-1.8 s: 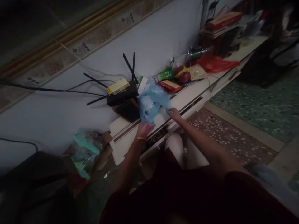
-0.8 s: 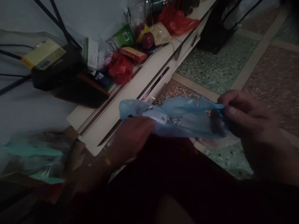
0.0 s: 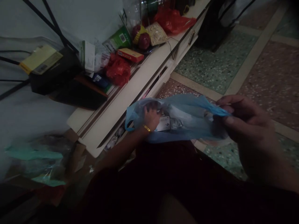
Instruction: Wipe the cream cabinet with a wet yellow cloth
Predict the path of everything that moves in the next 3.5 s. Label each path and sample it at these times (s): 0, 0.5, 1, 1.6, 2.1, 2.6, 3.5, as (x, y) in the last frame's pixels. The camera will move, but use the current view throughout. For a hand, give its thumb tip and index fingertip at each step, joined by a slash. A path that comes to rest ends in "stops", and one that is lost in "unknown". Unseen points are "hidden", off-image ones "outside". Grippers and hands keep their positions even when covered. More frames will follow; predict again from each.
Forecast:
blue plastic bag with small boxes: (177, 118) (177, 120) (178, 121) (180, 122) (172, 133) (158, 134) (172, 117)
left hand: (159, 121)/(164, 112) (157, 138)/(161, 131) (157, 137)/(162, 129) (136, 128)/(131, 117) (124, 140)/(122, 142) (156, 115)/(159, 107) (167, 113)/(174, 107)

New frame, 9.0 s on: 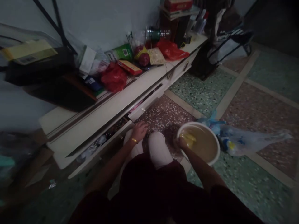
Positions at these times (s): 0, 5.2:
yellow cloth: (189, 138) (85, 139)
white plastic basin: (199, 144) (153, 180)
right hand: (176, 140)/(176, 142) (65, 124)/(80, 117)

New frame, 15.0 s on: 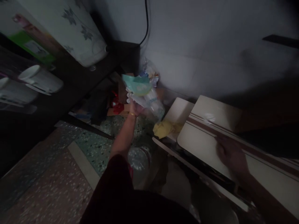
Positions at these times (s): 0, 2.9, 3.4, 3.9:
yellow cloth: (166, 129) (166, 129) (179, 101) hidden
teal and clear pack of plastic cups: (144, 95) (134, 81) stops
open cardboard box: (124, 105) hidden (136, 106) (136, 106)

